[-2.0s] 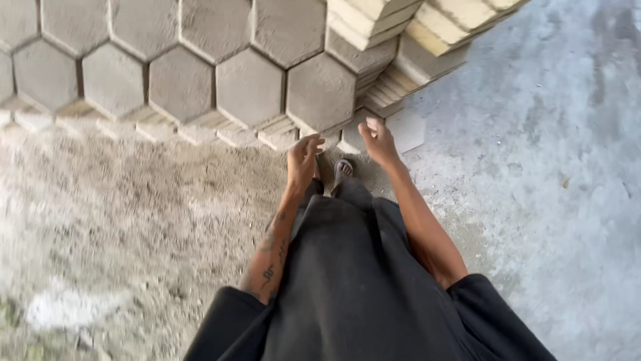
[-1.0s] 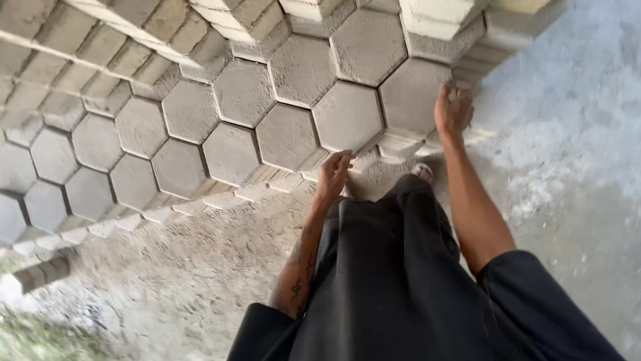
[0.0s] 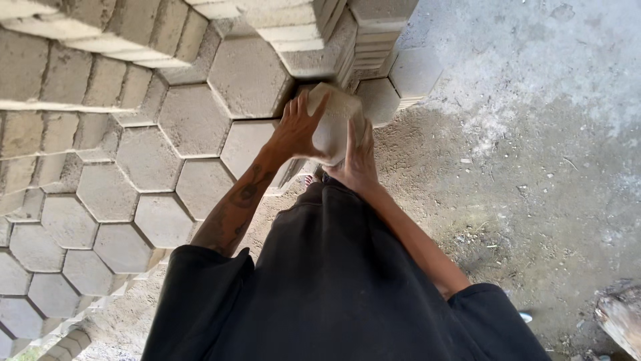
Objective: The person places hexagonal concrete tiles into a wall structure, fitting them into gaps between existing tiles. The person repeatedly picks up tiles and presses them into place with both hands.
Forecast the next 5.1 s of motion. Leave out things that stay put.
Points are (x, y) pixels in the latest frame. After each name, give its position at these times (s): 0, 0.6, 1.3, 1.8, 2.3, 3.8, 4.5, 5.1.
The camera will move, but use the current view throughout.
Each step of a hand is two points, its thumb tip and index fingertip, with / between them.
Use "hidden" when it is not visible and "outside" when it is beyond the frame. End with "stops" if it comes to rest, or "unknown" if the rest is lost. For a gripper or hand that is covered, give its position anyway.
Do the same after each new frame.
stack of hexagonal concrete tiles: (332, 122) (332, 119) (325, 121) (314, 120) (250, 110) (218, 46) stops
stack of hexagonal concrete tiles: hidden hidden hidden hidden hidden (312, 105) (312, 105) (333, 126)
left hand: (329, 164)/(329, 94) (327, 166)/(332, 98) (310, 164)/(323, 102) (297, 162)/(319, 100) (245, 163)/(250, 91) (225, 96)/(181, 67) (291, 128)/(295, 111) (327, 118)/(328, 82)
right hand: (326, 168)/(349, 120) (326, 164)/(351, 115) (316, 163)/(343, 111) (304, 165)/(339, 109) (259, 163)/(278, 98) (246, 97)/(261, 56) (326, 102)/(343, 86) (341, 132)/(359, 131)

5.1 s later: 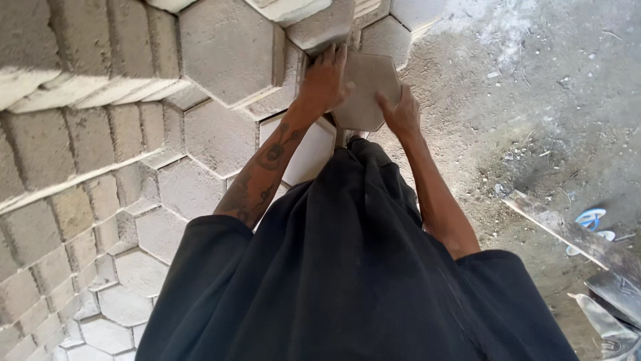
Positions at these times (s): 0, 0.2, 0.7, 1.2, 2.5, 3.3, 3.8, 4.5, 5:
stack of hexagonal concrete tiles: (365, 91) (367, 94) (379, 91) (381, 88) (220, 99) (205, 63) (195, 46) (194, 49) (194, 56)
left hand: (354, 85)/(342, 45) (351, 132)/(361, 64) (365, 125)/(385, 62) (350, 129)/(384, 70) (240, 165)/(205, 96) (235, 124)/(167, 104) (224, 106)/(156, 90) (156, 84)/(153, 93) (166, 98)/(148, 82)
right hand: (376, 94)/(392, 86) (356, 143)/(400, 88) (359, 126)/(403, 86) (368, 131)/(404, 76) (260, 152)/(234, 86) (243, 119)/(260, 58) (240, 103)/(251, 39) (242, 119)/(254, 65) (273, 121)/(275, 77)

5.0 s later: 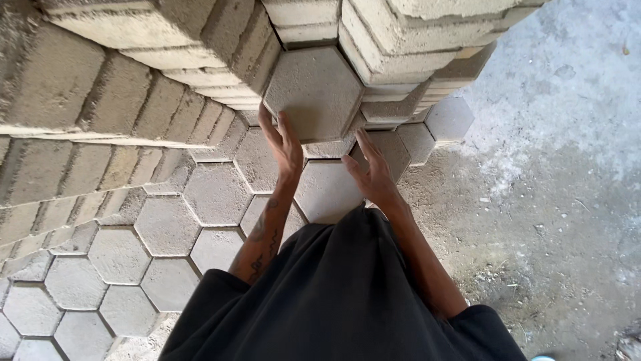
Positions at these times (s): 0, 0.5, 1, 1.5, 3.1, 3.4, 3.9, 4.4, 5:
stack of hexagonal concrete tiles: (312, 94) (312, 112) (314, 112) (312, 115) (308, 102) (311, 93) stops
left hand: (281, 113)/(266, 96) (304, 170)/(292, 159) (292, 131)/(269, 111) (274, 132)/(265, 114) (302, 150)/(267, 125) (303, 140)/(268, 114) (249, 119)/(233, 99) (254, 110)/(246, 101) (275, 112)/(257, 99)
right hand: (344, 161)/(356, 131) (340, 144)/(365, 113) (322, 165)/(356, 123) (323, 176)/(345, 135) (320, 149)/(347, 118) (326, 141)/(348, 115) (329, 141)/(345, 116) (332, 138)/(337, 122) (336, 135)/(351, 106)

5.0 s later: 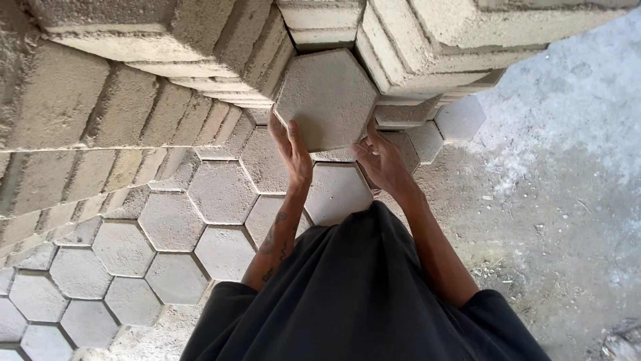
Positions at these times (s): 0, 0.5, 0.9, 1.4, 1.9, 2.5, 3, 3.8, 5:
stack of hexagonal concrete tiles: (325, 100) (325, 111) (326, 100) (326, 99) (337, 120) stops
stack of hexagonal concrete tiles: (403, 150) (403, 150) (403, 150) (403, 150) (403, 150) (403, 150) (403, 150) (404, 171) (418, 169)
left hand: (290, 124)/(271, 107) (333, 180)/(292, 152) (324, 154)/(280, 116) (323, 150)/(279, 111) (343, 154)/(284, 122) (378, 199)/(360, 176) (397, 229)/(394, 221) (411, 205)/(404, 193) (420, 176)/(396, 163)
right hand: (351, 148)/(368, 117) (359, 154)/(380, 118) (340, 158)/(369, 121) (342, 149)/(371, 114) (350, 187)/(367, 155) (411, 220)/(420, 190) (423, 211)/(433, 195) (415, 169)/(430, 166) (438, 178)/(441, 173)

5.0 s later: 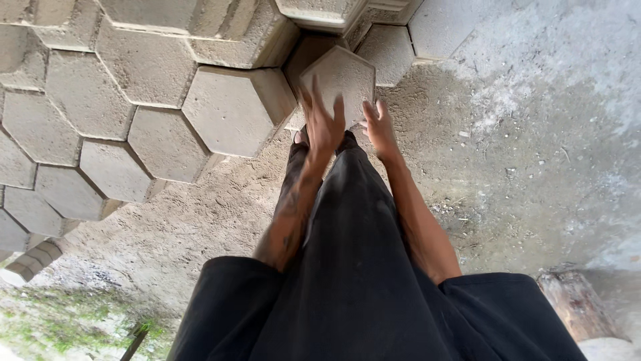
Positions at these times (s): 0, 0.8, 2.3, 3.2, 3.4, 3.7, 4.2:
stack of hexagonal concrete tiles: (339, 85) (329, 89) (360, 156) (86, 90) (90, 80) (44, 20) outside
left hand: (337, 96)/(312, 74) (329, 118)/(298, 102) (344, 205)/(347, 138) (109, 178)/(33, 86) (112, 166)/(50, 65) (88, 128)/(22, 60) (63, 66)/outside
right hand: (365, 101)/(378, 95) (332, 120)/(363, 68) (366, 206)/(377, 143) (138, 192)/(118, 125) (131, 181)/(107, 111) (102, 122)/(78, 46) (84, 62)/outside

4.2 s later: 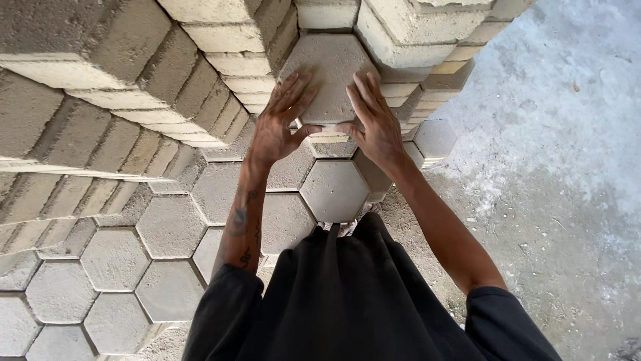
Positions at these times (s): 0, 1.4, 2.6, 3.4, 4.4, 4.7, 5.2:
stack of hexagonal concrete tiles: (327, 79) (330, 79) (328, 87) (331, 92) (325, 94) (325, 94) (323, 83)
left hand: (328, 130)/(319, 87) (306, 119)/(287, 97) (298, 119)/(283, 92) (319, 145)/(282, 115) (319, 143)/(279, 114) (321, 146)/(281, 114) (314, 131)/(283, 99)
right hand: (333, 129)/(347, 87) (378, 103)/(388, 88) (365, 118)/(377, 107) (350, 133)/(375, 100) (344, 142)/(375, 99) (341, 148)/(370, 112) (336, 135)/(366, 104)

